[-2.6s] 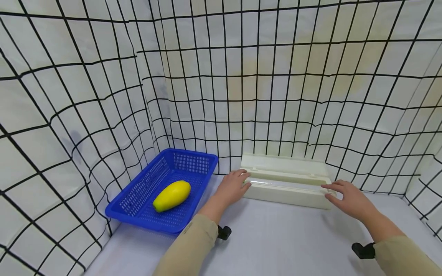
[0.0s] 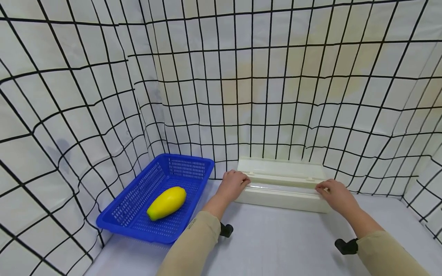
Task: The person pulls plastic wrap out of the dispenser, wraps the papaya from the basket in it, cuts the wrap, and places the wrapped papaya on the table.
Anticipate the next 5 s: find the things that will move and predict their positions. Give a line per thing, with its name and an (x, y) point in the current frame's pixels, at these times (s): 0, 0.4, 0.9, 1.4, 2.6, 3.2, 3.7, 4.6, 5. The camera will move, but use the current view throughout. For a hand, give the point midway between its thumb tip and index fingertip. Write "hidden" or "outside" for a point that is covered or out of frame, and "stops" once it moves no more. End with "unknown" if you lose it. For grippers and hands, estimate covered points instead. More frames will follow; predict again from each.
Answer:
clear plastic wrap sheet: (282, 189) (283, 188) (283, 186) (283, 184) (285, 180) (287, 178) (287, 176) (288, 172) (288, 171)
left hand: (241, 182) (241, 183) (241, 179) (240, 176) (242, 170) (242, 166) (242, 162) (242, 156) (242, 153)
right hand: (307, 190) (307, 188) (308, 187) (310, 184) (315, 176) (317, 173) (320, 168) (325, 161) (328, 158)

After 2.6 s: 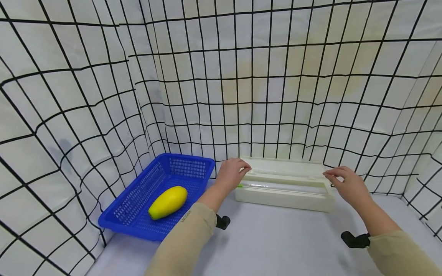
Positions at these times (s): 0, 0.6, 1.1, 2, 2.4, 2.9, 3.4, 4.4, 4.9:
clear plastic wrap sheet: (285, 179) (287, 177) (287, 174) (289, 171) (289, 170) (290, 168) (291, 167) (296, 180) (296, 200)
left hand: (242, 169) (242, 165) (242, 161) (242, 155) (242, 152) (241, 150) (241, 148) (243, 172) (241, 210)
right hand: (315, 175) (318, 171) (321, 167) (325, 160) (329, 157) (332, 154) (335, 152) (350, 176) (352, 216)

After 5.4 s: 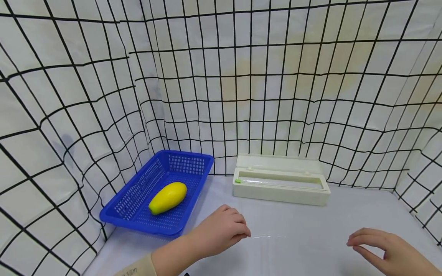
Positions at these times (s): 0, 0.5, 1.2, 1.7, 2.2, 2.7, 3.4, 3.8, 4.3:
clear plastic wrap sheet: (289, 216) (286, 223) (285, 226) stops
left hand: (239, 235) (240, 250) (238, 256) (235, 259) (233, 259) (232, 250) (217, 209) (198, 184) (181, 185)
right hand: (341, 249) (328, 267) (320, 268) (323, 269) (328, 273) (327, 256) (316, 215) (318, 199) (316, 189)

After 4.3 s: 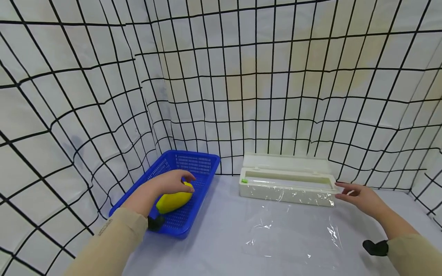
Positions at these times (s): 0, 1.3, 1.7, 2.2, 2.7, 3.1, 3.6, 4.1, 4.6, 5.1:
yellow papaya: (175, 199) (178, 195) (178, 195) (176, 188) (192, 169) (228, 173) (270, 192) (288, 205) (291, 215) (291, 216)
left hand: (187, 185) (177, 191) (177, 191) (176, 182) (189, 164) (223, 170) (262, 192) (279, 204) (283, 213) (284, 213)

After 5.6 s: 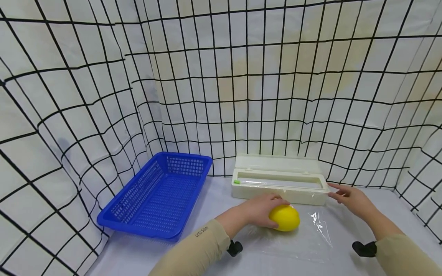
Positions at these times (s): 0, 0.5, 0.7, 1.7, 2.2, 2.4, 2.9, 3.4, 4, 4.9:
clear plastic wrap sheet: (284, 230) (284, 230) (284, 230) (284, 230) (284, 230) (284, 230) (284, 230) (284, 230) (283, 229) (283, 213)
left hand: (275, 215) (274, 216) (274, 216) (264, 213) (249, 226) (240, 238) (229, 249) (229, 247) (230, 239) (234, 215)
right hand: (318, 189) (321, 191) (322, 191) (319, 198) (315, 221) (313, 236) (316, 262) (316, 263) (314, 258) (314, 225)

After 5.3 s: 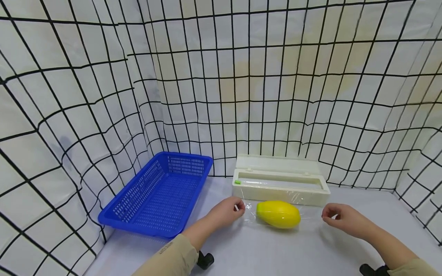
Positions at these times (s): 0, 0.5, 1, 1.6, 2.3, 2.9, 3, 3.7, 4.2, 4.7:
left hand: (236, 211) (242, 211) (247, 207) (248, 208) (247, 208) (250, 203) (256, 209) (262, 212) stops
right hand: (313, 219) (311, 214) (311, 213) (294, 200) (272, 207) (272, 206) (272, 205) (273, 202) (280, 212) (279, 211)

